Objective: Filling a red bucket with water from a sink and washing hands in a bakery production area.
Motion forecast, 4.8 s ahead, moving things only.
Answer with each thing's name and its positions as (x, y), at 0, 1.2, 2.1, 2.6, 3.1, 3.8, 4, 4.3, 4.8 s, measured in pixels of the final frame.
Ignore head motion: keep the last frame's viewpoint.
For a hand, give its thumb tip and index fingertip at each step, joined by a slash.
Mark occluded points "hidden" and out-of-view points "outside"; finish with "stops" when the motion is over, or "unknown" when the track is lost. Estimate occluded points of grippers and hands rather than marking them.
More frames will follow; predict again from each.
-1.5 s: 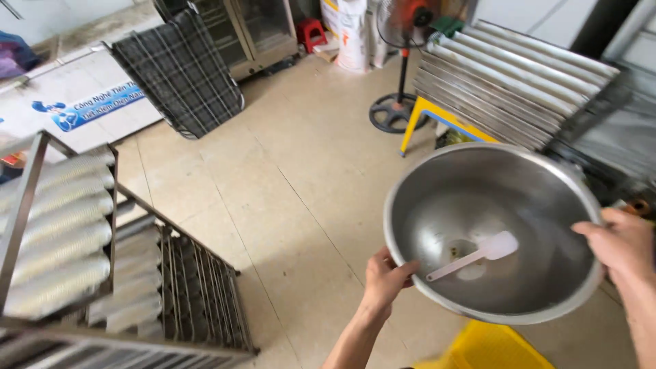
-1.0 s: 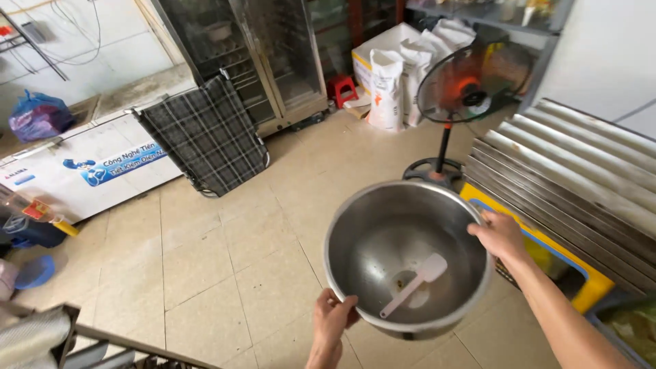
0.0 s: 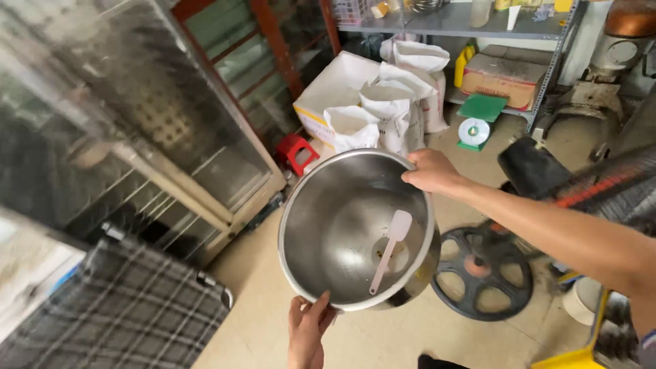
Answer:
large steel mixing bowl: (358, 230) (410, 50) (454, 2) hidden hidden hidden hidden hidden hidden
left hand: (324, 292)/(318, 297) (365, 28)/(365, 32) (373, 19)/(378, 22) (358, 31)/(362, 35) (346, 106)/(345, 110) (304, 257)/(302, 261) (309, 327)/(306, 333) outside outside
right hand: (406, 177)/(412, 172) (444, 52)/(446, 53) (466, 11)/(469, 13) (429, 23)/(427, 26) (330, 96)/(325, 100) (255, 284)/(250, 296) outside outside outside

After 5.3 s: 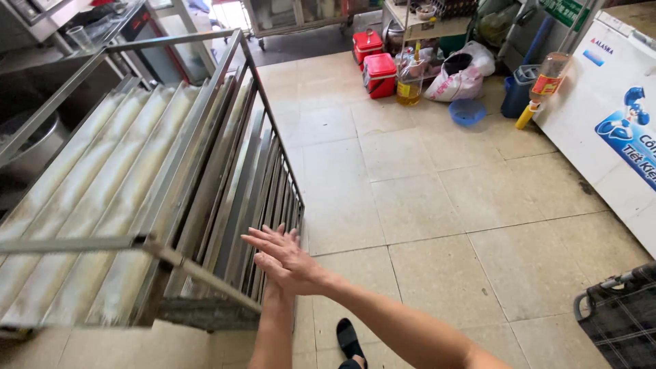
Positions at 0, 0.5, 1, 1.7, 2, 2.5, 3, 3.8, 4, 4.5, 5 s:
left hand: (267, 242)/(282, 225) (307, 86)/(320, 85) (291, 29)/(292, 31) outside outside outside outside outside outside outside outside
right hand: (265, 253)/(251, 236) (387, 126)/(387, 123) (370, 53)/(368, 55) outside outside outside outside outside outside outside outside

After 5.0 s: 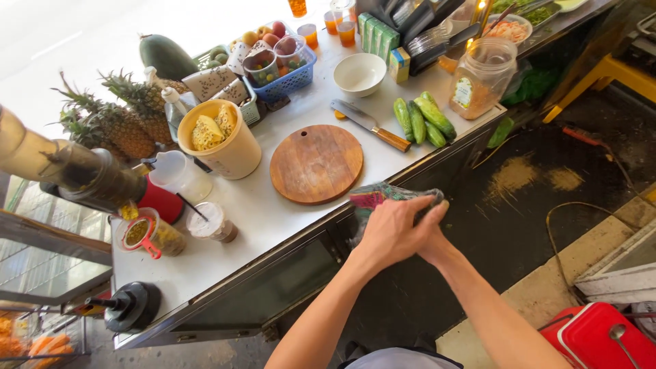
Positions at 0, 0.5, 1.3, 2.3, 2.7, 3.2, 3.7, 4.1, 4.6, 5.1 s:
dark patterned cloth: (381, 200) (358, 233) (356, 213) (320, 214) (314, 224) (255, 191) hidden hidden hidden hidden
left hand: (432, 203)/(424, 201) (388, 173)/(381, 154) (333, 183)/(348, 183) (311, 211)/(309, 207) (298, 213)/(303, 212) (267, 301)/(268, 295) outside outside outside outside
right hand: (406, 214)/(400, 201) (393, 201)/(380, 197) (360, 226)/(348, 190) (320, 233)/(324, 224) (303, 237)/(296, 204) (266, 195)/(268, 174) unknown

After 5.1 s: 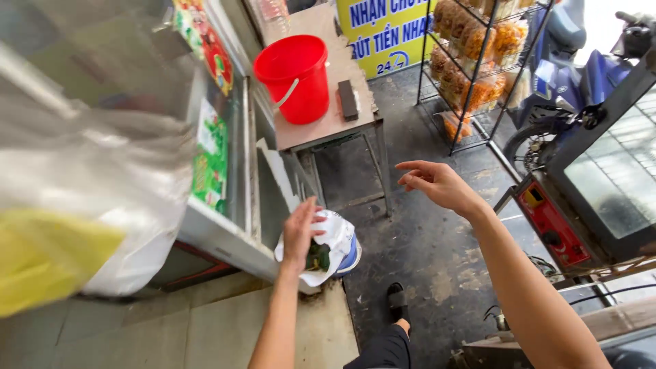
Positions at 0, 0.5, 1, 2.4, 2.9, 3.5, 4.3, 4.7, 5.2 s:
red plastic bucket with white handle: (295, 79) (293, 66) outside outside (293, 1) stops
left hand: (309, 205)/(316, 199) (270, 70)/(266, 87) outside outside outside outside outside (312, 7)/(307, 11) (312, 5)/(305, 10)
right hand: (406, 177)/(397, 166) (447, 55)/(441, 54) outside outside outside outside outside outside outside

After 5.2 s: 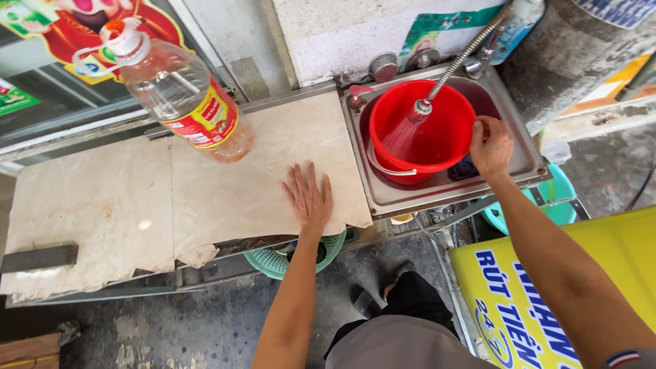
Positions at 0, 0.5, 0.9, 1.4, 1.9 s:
left hand: (326, 179)/(309, 164) (359, 172)/(348, 151) (390, 168)/(389, 141) (385, 171)/(387, 141) (384, 171)/(385, 141)
right hand: (474, 123)/(475, 118) (467, 136)/(483, 119) stops

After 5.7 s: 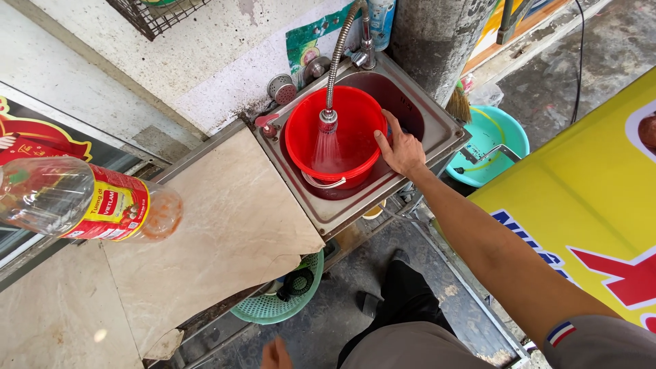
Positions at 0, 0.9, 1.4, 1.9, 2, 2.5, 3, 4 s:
left hand: (275, 322)/(278, 328) (317, 171)/(296, 166) (320, 176)/(294, 159) (322, 176)/(297, 161) (321, 176)/(296, 161) stops
right hand: (376, 132)/(387, 110) (378, 128)/(388, 106) (325, 121)/(335, 103) (334, 118)/(338, 109) (333, 120)/(335, 110) (332, 125)/(335, 109) (385, 115)/(386, 109) (380, 113)/(383, 108)

